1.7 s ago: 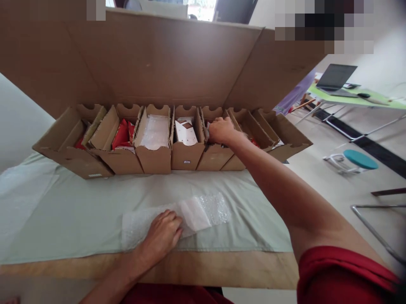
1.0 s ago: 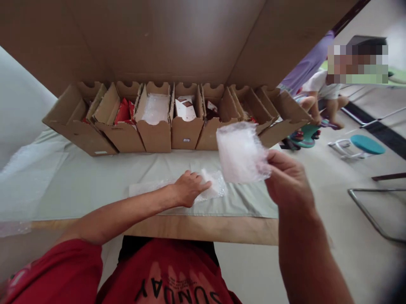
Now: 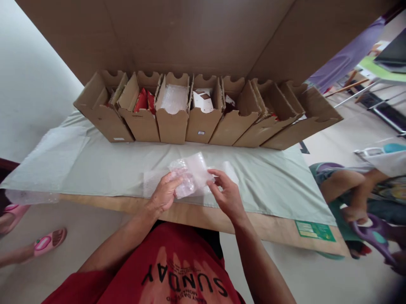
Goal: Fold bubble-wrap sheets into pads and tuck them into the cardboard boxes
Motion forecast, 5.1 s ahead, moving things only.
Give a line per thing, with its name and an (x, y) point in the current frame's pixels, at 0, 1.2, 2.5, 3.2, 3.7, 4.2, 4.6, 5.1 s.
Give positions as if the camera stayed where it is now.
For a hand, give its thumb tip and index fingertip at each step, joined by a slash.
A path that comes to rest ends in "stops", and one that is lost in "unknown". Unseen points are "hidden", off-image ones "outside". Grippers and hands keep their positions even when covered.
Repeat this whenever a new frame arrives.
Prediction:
bubble-wrap sheet: hidden hidden hidden hidden hidden hidden (230, 33) (191, 179)
left hand: (188, 176)/(186, 169) (181, 176)/(182, 173) (199, 208)/(206, 187) (199, 209)/(205, 188) (200, 211)/(206, 190) (201, 211)/(205, 189) (198, 200)/(202, 184) (185, 182)/(182, 169)
right hand: (207, 182)/(206, 172) (206, 182)/(207, 177) (201, 88)/(206, 87) (205, 93)/(209, 93) (208, 94)/(209, 92) (208, 90)/(211, 90) (255, 43)/(253, 51) (213, 178)/(208, 182)

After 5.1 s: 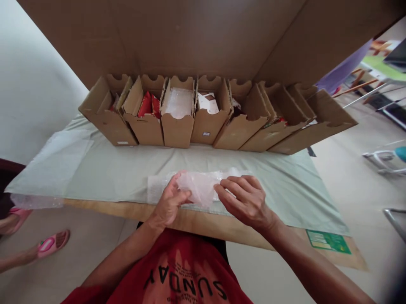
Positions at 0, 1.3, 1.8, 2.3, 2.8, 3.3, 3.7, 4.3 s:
bubble-wrap sheet: (198, 187) (192, 179) (192, 179) (192, 179) hidden hidden hidden hidden
bubble-wrap sheet: (178, 102) (178, 102) (177, 105) (199, 186) (207, 185) stops
left hand: (191, 189)/(187, 175) (145, 188)/(164, 178) (147, 177)/(153, 175) (193, 190)/(192, 169) (181, 186)/(189, 172) (204, 203)/(203, 184) (200, 199)/(202, 183) (167, 176)/(182, 167)
right hand: (220, 186)/(215, 190) (234, 119)/(232, 119) (183, 100)/(183, 102) (212, 185)/(210, 174) (226, 175)/(222, 167) (182, 105)/(179, 107) unknown

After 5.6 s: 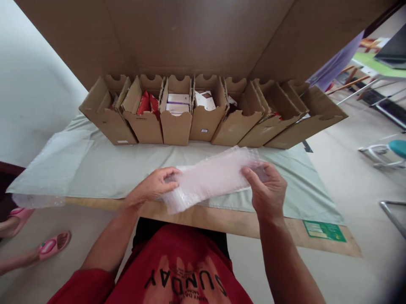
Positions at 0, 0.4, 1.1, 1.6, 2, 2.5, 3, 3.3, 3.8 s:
bubble-wrap sheet: (213, 177) (202, 174) (202, 174) (202, 174) (202, 174) (202, 174) (202, 174) (202, 174) hidden
bubble-wrap sheet: hidden hidden hidden (107, 82) (155, 161) (184, 172) (189, 187) (178, 189) (194, 177)
left hand: (179, 182)/(184, 178) (177, 176)/(178, 162) (193, 200)/(192, 178) (189, 199)/(188, 176) (151, 168)/(159, 164) (165, 173)/(179, 168) (177, 177)/(183, 183) (170, 175)/(177, 183) (166, 176)/(164, 165)
right hand: (240, 166)/(243, 166) (234, 160)/(240, 153) unknown

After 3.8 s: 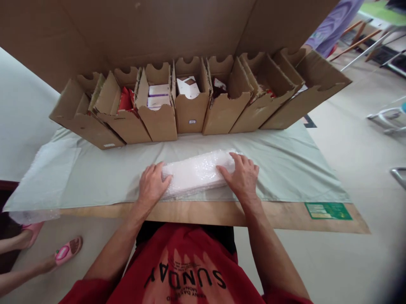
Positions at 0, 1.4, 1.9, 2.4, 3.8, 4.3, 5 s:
bubble-wrap sheet: (198, 173) (69, 199) (62, 172) (59, 163) hidden hidden hidden
cardboard box with Super Meal packet: (311, 89) (311, 89) (311, 89) (311, 89) (311, 89) (311, 89) (339, 112)
left hand: (168, 176)/(165, 165) (57, 227)/(60, 218) (56, 180)/(58, 183) (67, 176)/(43, 164) (205, 165)/(202, 153) (199, 175)/(198, 163) (199, 176)/(200, 165)
right hand: (220, 166)/(228, 155) (77, 159)/(78, 155) (123, 150)/(117, 145) (179, 188)/(173, 184) (248, 155)/(252, 143) (354, 179)/(363, 184) (343, 119)/(338, 120)

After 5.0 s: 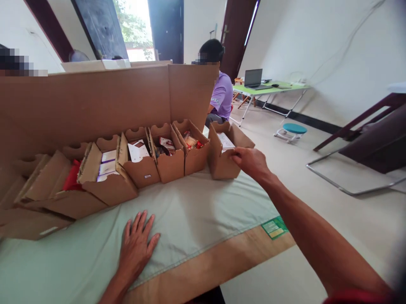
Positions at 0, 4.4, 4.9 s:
left hand: (153, 233)/(153, 217) (157, 220)/(150, 205) (157, 226)/(152, 210)

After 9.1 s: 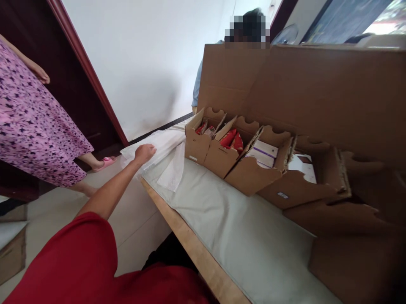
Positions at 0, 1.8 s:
bubble-wrap sheet: (155, 150) (227, 246)
left hand: (155, 149)/(155, 150) (164, 163)/(166, 158)

